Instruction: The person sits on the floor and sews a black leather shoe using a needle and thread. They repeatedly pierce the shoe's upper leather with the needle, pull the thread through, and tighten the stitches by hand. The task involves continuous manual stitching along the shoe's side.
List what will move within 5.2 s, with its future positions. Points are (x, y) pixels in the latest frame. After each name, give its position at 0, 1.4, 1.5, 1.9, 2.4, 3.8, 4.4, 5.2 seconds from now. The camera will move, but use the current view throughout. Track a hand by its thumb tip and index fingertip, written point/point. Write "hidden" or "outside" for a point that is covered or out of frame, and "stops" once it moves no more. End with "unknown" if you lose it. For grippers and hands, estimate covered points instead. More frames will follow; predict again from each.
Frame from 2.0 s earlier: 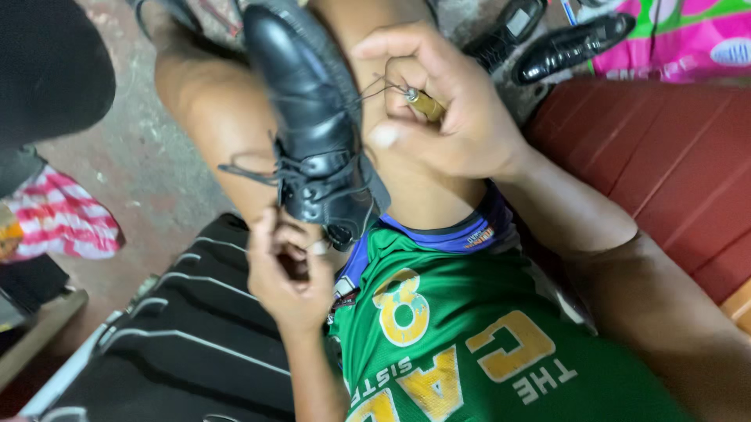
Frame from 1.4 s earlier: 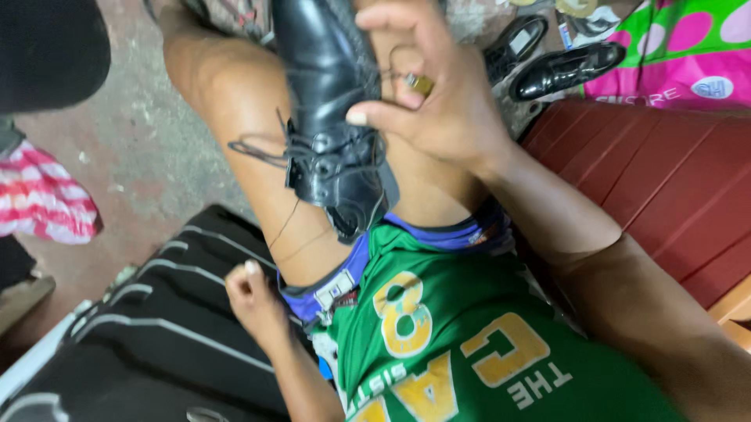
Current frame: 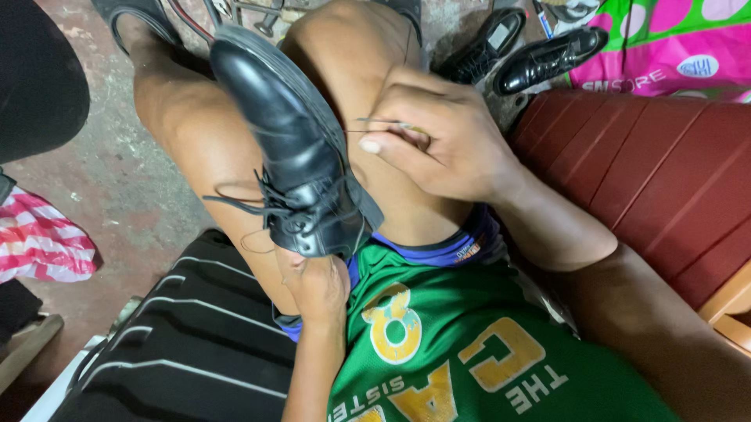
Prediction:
black leather lace-up shoe: (293, 143) (299, 150) (306, 143) (310, 141) (302, 137) (308, 136) (305, 149) (315, 147)
stitching awl with yellow handle: (405, 129) (440, 110) (507, 83) (462, 133) (408, 131) (423, 102) (398, 103) (402, 104)
dark sewing thread: (264, 244) (355, 110) (391, 103) (384, 106) (424, 68) (377, 104) (370, 120) (329, 269)
left hand: (326, 223)/(309, 196) (332, 208)/(321, 169) (332, 211)/(324, 178) (349, 225)/(346, 186) (354, 211)/(343, 177) (339, 193)/(334, 168) (357, 214)/(355, 191) (290, 270)/(300, 262)
right hand: (366, 142)/(379, 134) (425, 49)/(413, 54) (494, 50)/(488, 39) (448, 125)/(425, 104) (399, 131)/(361, 102) (403, 107)/(367, 94) (387, 111)/(369, 111) (373, 115)/(377, 109)

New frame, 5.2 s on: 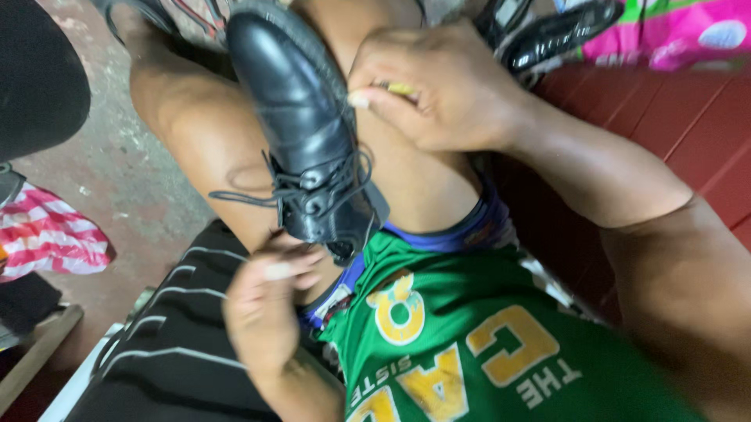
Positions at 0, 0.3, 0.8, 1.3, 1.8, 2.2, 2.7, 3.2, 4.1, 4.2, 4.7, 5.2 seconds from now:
black leather lace-up shoe: (309, 135) (327, 128) (329, 124) (316, 122) (302, 127) (303, 135) (302, 135) (294, 131) (315, 140) (317, 137) (306, 129) (288, 135)
stitching awl with yellow handle: (397, 89) (424, 84) (429, 77) (425, 89) (426, 63) (402, 83) (400, 88) (364, 102) (418, 92) (418, 82) (424, 76) (388, 60)
dark sewing thread: (323, 260) (271, 254) (274, 252) (268, 247) (367, 105) (367, 112) (368, 115) (279, 252) (299, 245) (298, 243) (261, 255) (258, 252)
left hand: (287, 262)/(298, 254) (193, 275)/(170, 270) (246, 287)/(241, 285) (337, 211)/(350, 217) (324, 175)/(320, 156) (318, 181)/(319, 166) (320, 173)/(324, 166) (326, 183)/(335, 183) (286, 229)/(274, 227) (283, 235)/(275, 232) (323, 225)/(333, 220) (317, 172)/(317, 163)
right hand: (367, 101)/(371, 95) (382, 88)/(392, 86) (383, 78)/(394, 82) (387, 101)/(372, 98) (393, 94)/(371, 92) (392, 99)/(371, 96) (389, 100)/(369, 99) (384, 125)/(381, 103) (391, 102)/(388, 99) (394, 95)/(390, 90) (389, 91)/(377, 87) (368, 95)/(350, 94)

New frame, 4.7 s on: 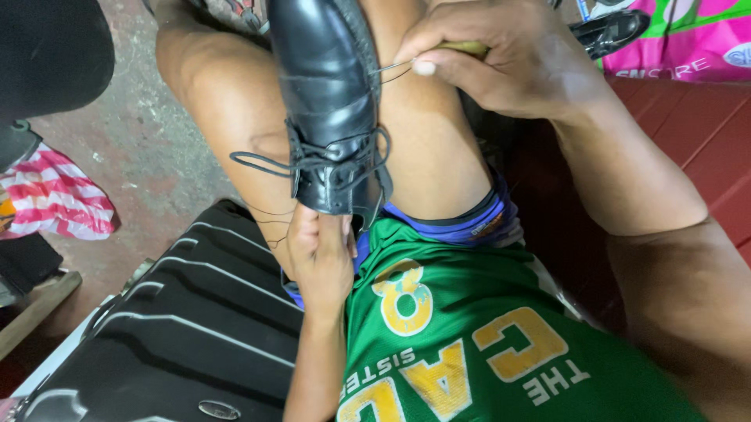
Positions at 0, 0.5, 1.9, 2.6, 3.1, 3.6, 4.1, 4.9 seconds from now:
black leather lace-up shoe: (329, 100) (306, 109) (304, 110) (311, 99) (307, 98) (305, 96) (313, 94) (306, 103)
stitching awl with yellow handle: (458, 49) (424, 28) (371, 68) (401, 64) (402, 66) (372, 64) (387, 68) (441, 134)
dark sewing thread: (272, 225) (270, 221) (265, 208) (265, 209) (267, 208) (266, 209) stops
left hand: (334, 203)/(345, 199) (332, 150)/(333, 141) (328, 161)/(312, 134) (328, 167)/(319, 136) (328, 163)/(317, 136) (332, 164)/(321, 138) (333, 161)/(321, 134) (328, 171)/(317, 145)
right hand: (420, 63)/(408, 58) (400, 62)/(382, 61) (420, 81)/(411, 68) (390, 85)/(449, 59) (394, 86)/(436, 68) (372, 79)/(399, 60) (377, 87)/(412, 64) (398, 99)/(362, 115)

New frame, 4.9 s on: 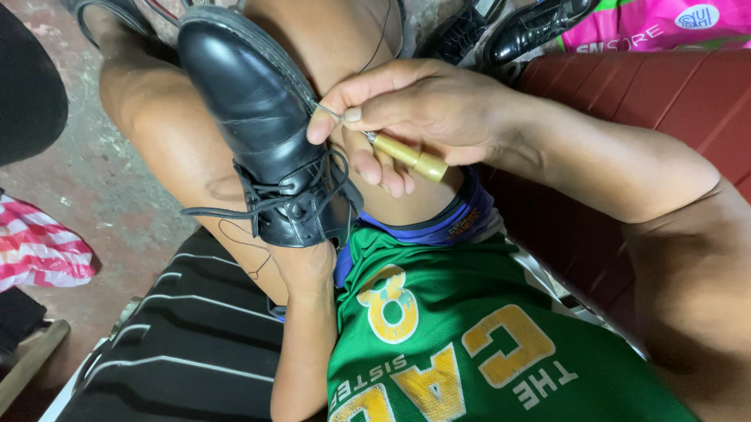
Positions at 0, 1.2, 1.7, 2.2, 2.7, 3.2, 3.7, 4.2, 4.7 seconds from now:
black leather lace-up shoe: (268, 127) (279, 127) (268, 133) (270, 84) (283, 79) (291, 95) (301, 96) (300, 125) (299, 107)
stitching awl with yellow handle: (399, 151) (355, 80) (357, 102) (349, 101) (367, 201) (435, 98) (403, 108) (376, 116) (351, 123)
dark sewing thread: (244, 246) (341, 96) (338, 101) (350, 76) (356, 83) (346, 117) (356, 73) (354, 81) (355, 127)
left hand: (302, 192)/(287, 167) (305, 222)/(297, 187) (208, 260)/(191, 259) (337, 110)/(322, 99) (314, 122)/(311, 123) (316, 142)/(266, 79) (370, 140)/(271, 43) (364, 133)/(253, 49) (338, 126)/(256, 65)
right hand: (348, 123)/(316, 143) (359, 79)/(401, 76) (370, 103)/(400, 96) (362, 106)/(392, 96) (377, 191)/(373, 201) (373, 126)/(380, 117) (341, 101)/(341, 78) (415, 1)/outside (374, 112)/(358, 52)

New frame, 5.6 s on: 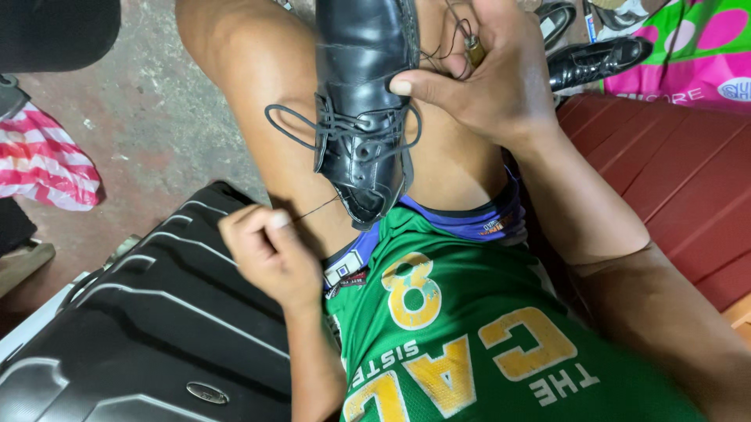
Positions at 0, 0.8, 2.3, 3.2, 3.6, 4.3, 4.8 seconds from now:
black leather lace-up shoe: (366, 91) (366, 95) (355, 86) (337, 86) (345, 80) (356, 80) (347, 92)
stitching awl with yellow handle: (473, 49) (470, 48) (449, 58) (432, 81) (426, 67) (430, 46) (514, 67)
dark sewing thread: (315, 210) (331, 197) (294, 206) (407, 86) (293, 192) (299, 178) (456, 51)
left hand: (280, 204)/(281, 206) (336, 212)/(320, 206) (358, 184)/(359, 185) (348, 172)/(332, 149) (359, 170)/(361, 153) (422, 193)/(393, 122) (404, 189)/(394, 167)
right hand: (401, 84)/(431, 20) (394, 84)/(445, 52) (383, 98)/(399, 7) (392, 104)/(409, 57) (366, 57)/(390, 62) (384, 13)/(397, 41) (492, 43)/(475, 16)

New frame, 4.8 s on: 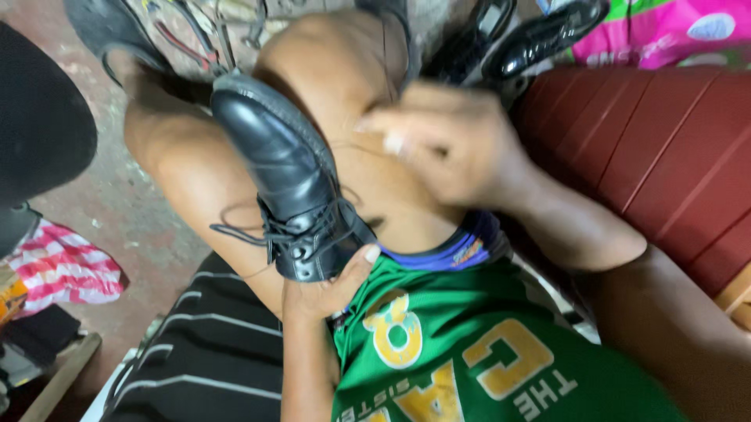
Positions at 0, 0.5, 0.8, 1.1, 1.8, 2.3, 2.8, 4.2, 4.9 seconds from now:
black leather lace-up shoe: (293, 178) (286, 183) (289, 187) (290, 186) (294, 196) (296, 190) (296, 196) (293, 176) (294, 174)
stitching awl with yellow handle: (417, 143) (386, 169) (325, 151) (318, 152) (382, 124) (347, 143) (372, 138) (353, 155) (349, 143)
dark sewing thread: (358, 147) (378, 84) (375, 85) (374, 85) (335, 158) (264, 296) (284, 325) (247, 293) (243, 275)
left hand: (372, 247)/(357, 229) (376, 241)/(355, 224) (383, 240)/(352, 218) (385, 240)/(358, 227) (373, 247)/(367, 248) (376, 243)/(368, 242) (186, 330)/(191, 327) (298, 200)/(303, 177) (300, 209)/(309, 186)
right hand: (389, 127)/(363, 112) (360, 160)/(321, 139) (369, 189)/(332, 143) (349, 177)/(337, 146) (355, 145)/(333, 151) (326, 163)/(326, 154) (332, 157)/(341, 143) (369, 154)/(355, 145) (367, 144)/(364, 135)

